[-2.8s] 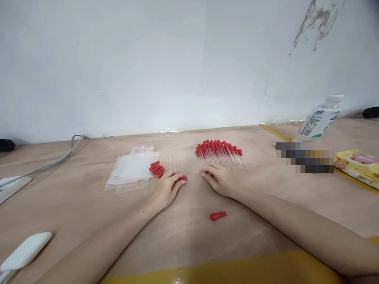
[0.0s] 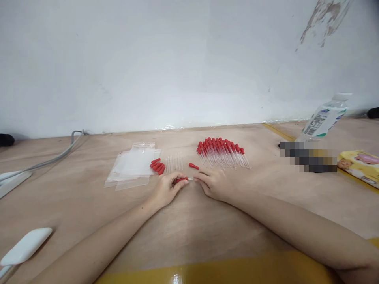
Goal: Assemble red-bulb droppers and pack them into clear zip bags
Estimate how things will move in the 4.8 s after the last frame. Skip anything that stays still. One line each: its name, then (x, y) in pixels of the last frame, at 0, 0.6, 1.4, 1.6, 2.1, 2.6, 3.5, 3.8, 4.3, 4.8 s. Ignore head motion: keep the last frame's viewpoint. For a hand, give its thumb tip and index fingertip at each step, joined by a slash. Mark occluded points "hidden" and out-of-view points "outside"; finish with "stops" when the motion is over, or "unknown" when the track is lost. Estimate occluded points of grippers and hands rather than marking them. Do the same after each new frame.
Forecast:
red rubber bulb: (182, 180) (182, 182) (213, 155) (206, 142) hidden hidden hidden hidden hidden hidden
clear dropper tube: (192, 179) (193, 181) (211, 160) (211, 152) hidden hidden hidden hidden hidden hidden
red rubber bulb: (194, 166) (194, 166) (194, 166) (194, 166) (194, 166) (193, 166) (180, 177) (181, 176) (183, 181) (182, 178)
left hand: (187, 181)/(187, 181) (188, 185)/(188, 184) (183, 180)/(185, 173) (184, 181)/(187, 177) (184, 180)/(188, 178) (187, 173)/(190, 169) (181, 180)/(180, 177) (183, 179)/(186, 174) (185, 181)/(188, 182) (185, 181)/(188, 177)
right hand: (198, 179)/(195, 179) (198, 181)/(195, 183) (210, 158)/(210, 161) (209, 150)/(212, 156) (199, 151)/(203, 153) (194, 158)/(199, 159) (200, 177)/(195, 175) (199, 179)/(193, 176) (198, 182)/(193, 183) (198, 177)/(196, 177)

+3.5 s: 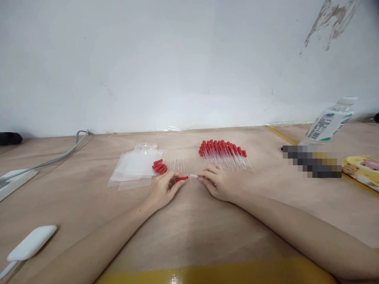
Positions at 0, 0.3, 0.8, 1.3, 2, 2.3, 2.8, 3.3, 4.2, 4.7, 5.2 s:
red rubber bulb: (182, 179) (183, 178) (185, 183) (184, 180) (184, 183) (186, 180) (198, 149) (193, 153) stops
clear dropper tube: (196, 177) (194, 177) (194, 183) (195, 178) (193, 183) (194, 180) (201, 157) hidden hidden hidden hidden
red rubber bulb: hidden hidden hidden hidden hidden hidden hidden hidden (159, 163) (188, 183) (185, 178)
left hand: (183, 181)/(182, 178) (185, 180)/(188, 176) (186, 182)/(189, 183) (187, 183)/(190, 178) (188, 185)/(189, 183) (186, 182)/(187, 175) (189, 187)/(194, 182) (181, 177)/(183, 174) (166, 170)/(160, 172) (187, 182)/(185, 182) (188, 179)/(190, 179)
right hand: (202, 179)/(197, 177) (201, 181)/(195, 178) (199, 184)/(194, 185) (200, 179)/(198, 179) (193, 181)/(195, 186) (199, 180)/(199, 183) (203, 156)/(205, 160) (191, 159)/(195, 161) (204, 176)/(204, 174) (209, 172)/(208, 173) (204, 177)/(200, 175)

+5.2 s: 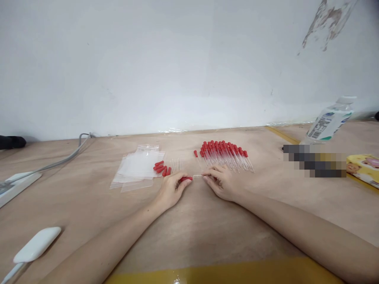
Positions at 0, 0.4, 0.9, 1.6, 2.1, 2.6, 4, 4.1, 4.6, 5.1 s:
red rubber bulb: (187, 178) (187, 176) (189, 181) (187, 180) (187, 183) (215, 156) hidden hidden hidden hidden
clear dropper tube: (198, 176) (198, 176) (198, 180) (198, 179) (197, 182) (214, 161) hidden hidden hidden hidden
red rubber bulb: hidden hidden hidden hidden hidden hidden (161, 163) (161, 164) (191, 182) (188, 178)
clear dropper tube: hidden hidden hidden hidden hidden hidden (192, 165) (192, 164) (201, 173) (197, 177)
left hand: (190, 180)/(192, 180) (190, 180)/(190, 178) (192, 183)/(194, 184) (191, 182)/(192, 178) (192, 185)/(194, 183) (191, 187)/(195, 181) (170, 173)/(166, 173) (170, 171)/(166, 171) (189, 182)/(192, 180) (191, 180)/(193, 180)
right hand: (206, 177)/(202, 176) (204, 180)/(201, 179) (203, 182)/(200, 184) (204, 180)/(202, 179) (199, 182)/(199, 184) (211, 160)/(213, 166) (193, 167)/(194, 166) (198, 168)/(198, 168) (208, 175)/(203, 174) (204, 179)/(199, 180)

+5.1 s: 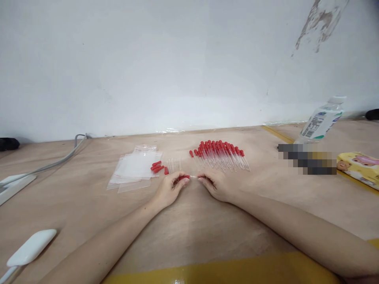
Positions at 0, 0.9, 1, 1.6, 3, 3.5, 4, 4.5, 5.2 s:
red rubber bulb: (166, 170) (166, 170) (166, 170) (166, 170) (165, 169) (182, 182) (183, 176) (185, 179) (183, 181)
clear dropper tube: hidden (184, 165) (184, 165) (184, 165) (185, 172) (196, 180) (195, 176) (194, 179) (193, 180)
left hand: (188, 179)/(190, 179) (189, 183)/(190, 181) (189, 184)/(190, 182) (187, 184)/(189, 176) (168, 170)/(162, 173) (186, 183)/(186, 180) (184, 177)/(186, 177) (186, 180)/(188, 181) (187, 183)/(188, 183)
right hand: (201, 179)/(196, 179) (199, 181)/(199, 182) (199, 182)/(199, 182) (202, 181)/(201, 184) (192, 176)/(194, 176) (200, 181)/(203, 181) (199, 176)/(199, 176) (198, 178)/(194, 181) (198, 181)/(194, 182)

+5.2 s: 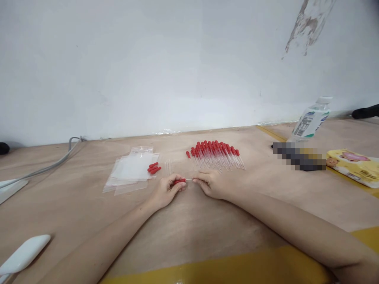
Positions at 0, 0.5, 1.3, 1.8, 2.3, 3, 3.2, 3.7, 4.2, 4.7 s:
red rubber bulb: (180, 181) (181, 182) (180, 182) (182, 181) (190, 148) hidden hidden hidden hidden hidden
clear dropper tube: (190, 180) (190, 182) (190, 181) (191, 181) (194, 157) hidden hidden hidden hidden hidden
red rubber bulb: hidden hidden hidden hidden (155, 170) (152, 169) (153, 167) (170, 167) (167, 167) (177, 173)
clear dropper tube: hidden hidden hidden hidden hidden (170, 169) (171, 168) (179, 169) (188, 171) (198, 173)
red rubber bulb: (153, 166) (153, 166) (153, 166) (153, 166) (153, 166) (154, 165) (154, 164) (170, 164) (168, 163) (167, 163)
left hand: (184, 183)/(185, 183) (185, 184)/(186, 184) (184, 184)/(186, 183) (184, 185)/(186, 179) (187, 192)/(192, 184) (159, 167)/(158, 166) (156, 167)/(156, 163) (173, 168)/(173, 165) (173, 167)/(168, 166) (177, 174)/(179, 171)
right hand: (195, 181)/(191, 182) (194, 181)/(193, 184) (196, 182)/(194, 183) (196, 180)/(195, 185) (194, 158)/(197, 163) (171, 165)/(175, 166) (171, 167)/(174, 166) (197, 172)/(198, 172) (194, 170)/(197, 173) (204, 178)/(202, 176)

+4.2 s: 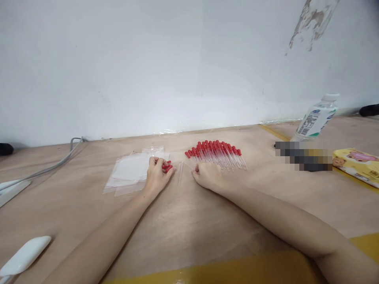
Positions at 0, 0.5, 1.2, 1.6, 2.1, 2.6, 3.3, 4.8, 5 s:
red rubber bulb: (168, 168) (178, 174) (178, 180) (180, 180) (184, 187) (180, 186) (179, 188) hidden hidden
clear dropper tube: (189, 171) (199, 173) (191, 177) (189, 180) (191, 185) (192, 184) (190, 187) hidden hidden
left hand: (173, 168)/(168, 166) (177, 175)/(179, 172) (181, 182)/(182, 181) (182, 181)/(184, 182) (185, 188)/(187, 191) (186, 188)/(187, 186) (186, 189)/(187, 188) (163, 169)/(165, 167) (164, 169)/(164, 170)
right hand: (195, 171)/(198, 173) (205, 179)/(203, 177) (197, 178)/(194, 179) (194, 181)/(190, 183) (196, 184)/(191, 187) (199, 182)/(197, 184) (193, 185)/(195, 189) (177, 169)/(180, 170) (180, 169)/(181, 170)

